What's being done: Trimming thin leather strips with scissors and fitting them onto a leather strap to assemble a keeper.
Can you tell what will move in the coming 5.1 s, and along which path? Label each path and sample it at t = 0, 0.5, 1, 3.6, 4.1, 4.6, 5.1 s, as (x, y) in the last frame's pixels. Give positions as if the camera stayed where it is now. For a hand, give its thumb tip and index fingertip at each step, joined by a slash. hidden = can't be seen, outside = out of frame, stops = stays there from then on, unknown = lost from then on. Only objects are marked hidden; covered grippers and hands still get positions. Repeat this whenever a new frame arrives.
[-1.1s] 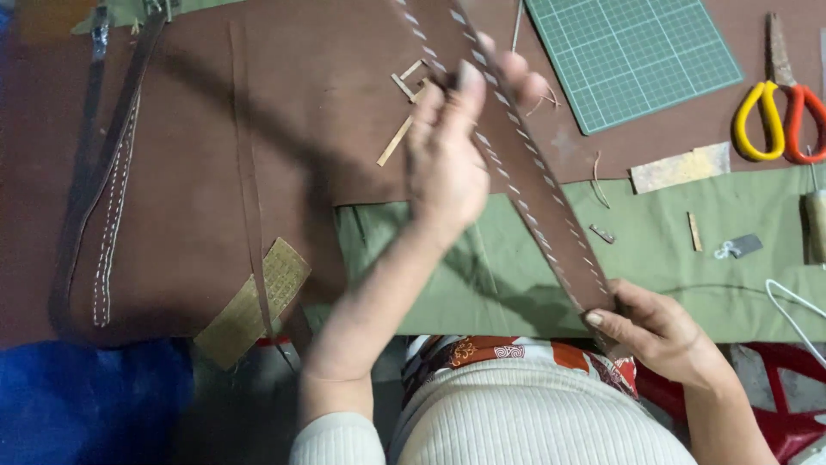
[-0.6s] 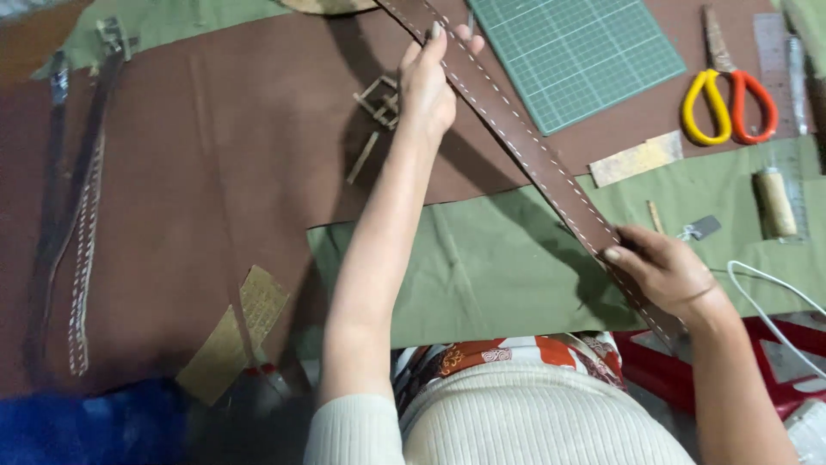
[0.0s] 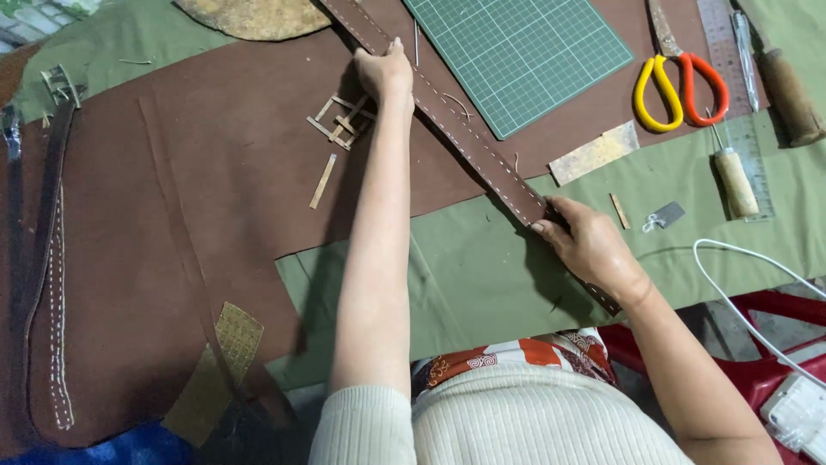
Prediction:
left hand: (397, 39)/(368, 47) (390, 142)/(384, 123) (374, 314)/(378, 302) (95, 344)/(95, 333) unknown
right hand: (538, 225)/(548, 198) (554, 323)/(542, 279) outside unknown

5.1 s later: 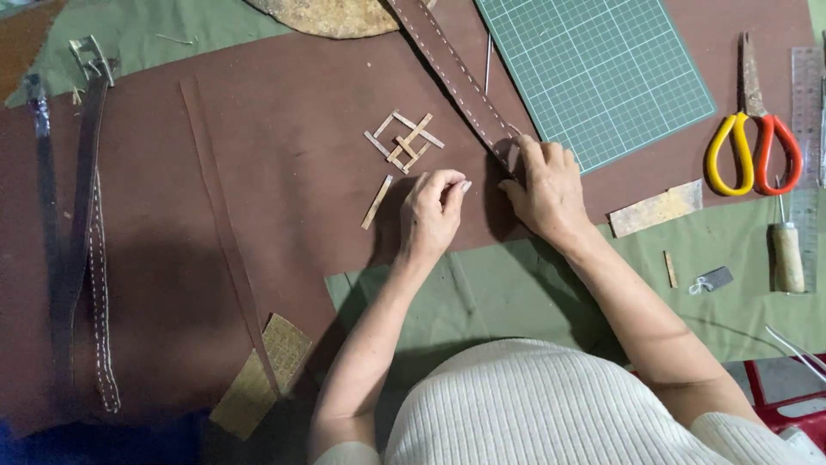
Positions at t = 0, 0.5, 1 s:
left hand: (466, 183)/(461, 177) (474, 138)/(464, 144) (466, 161)/(460, 161)
right hand: (507, 190)/(518, 142) (495, 94)/(494, 90) (491, 86)/(493, 92)

